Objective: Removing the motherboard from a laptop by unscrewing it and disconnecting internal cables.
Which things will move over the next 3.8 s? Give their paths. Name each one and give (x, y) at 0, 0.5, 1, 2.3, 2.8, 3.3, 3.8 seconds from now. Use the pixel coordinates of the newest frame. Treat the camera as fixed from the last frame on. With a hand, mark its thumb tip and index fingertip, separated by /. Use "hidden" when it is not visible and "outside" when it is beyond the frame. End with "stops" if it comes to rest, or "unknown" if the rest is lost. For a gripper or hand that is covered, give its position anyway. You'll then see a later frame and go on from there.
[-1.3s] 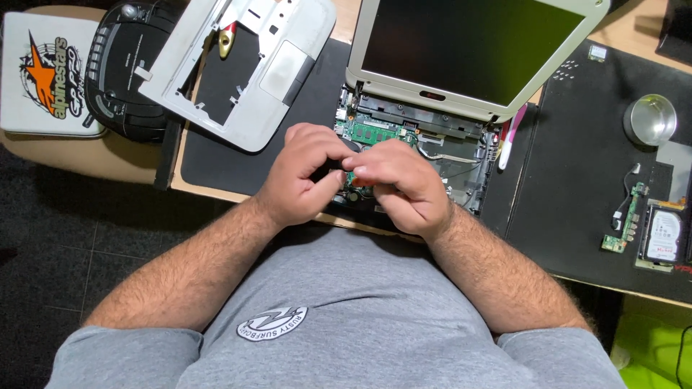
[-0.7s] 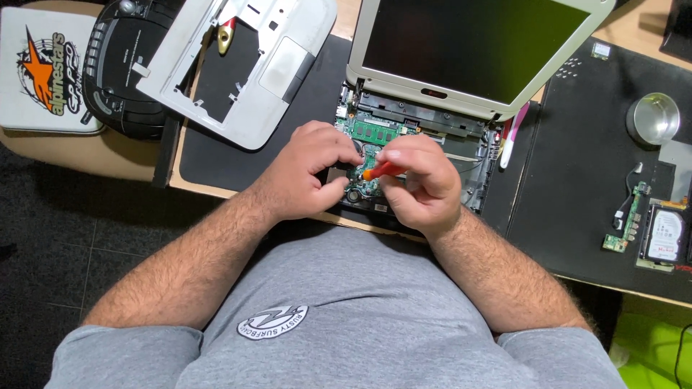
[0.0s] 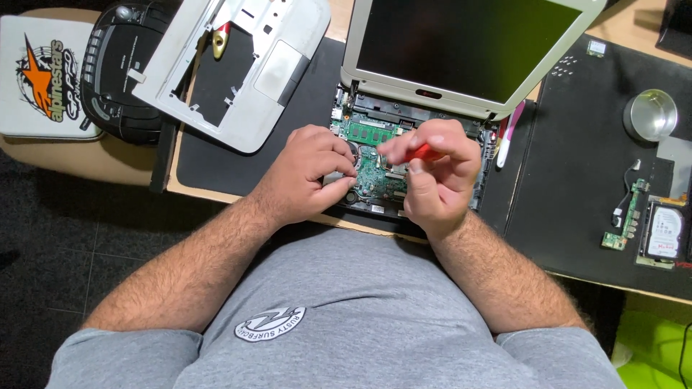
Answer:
red and orange screwdriver: (417, 155) (368, 188) (364, 191) (571, 82) (574, 118) (425, 191) (423, 195)
left hand: (354, 178)/(352, 178) (355, 186)/(348, 189) (356, 189)/(349, 188) stops
right hand: (418, 160)/(432, 142) (355, 182)/(354, 183) (352, 190)/(358, 186) (554, 84)/(555, 80) (625, 117)/(591, 96) (406, 191)/(415, 183) (404, 193)/(412, 186)

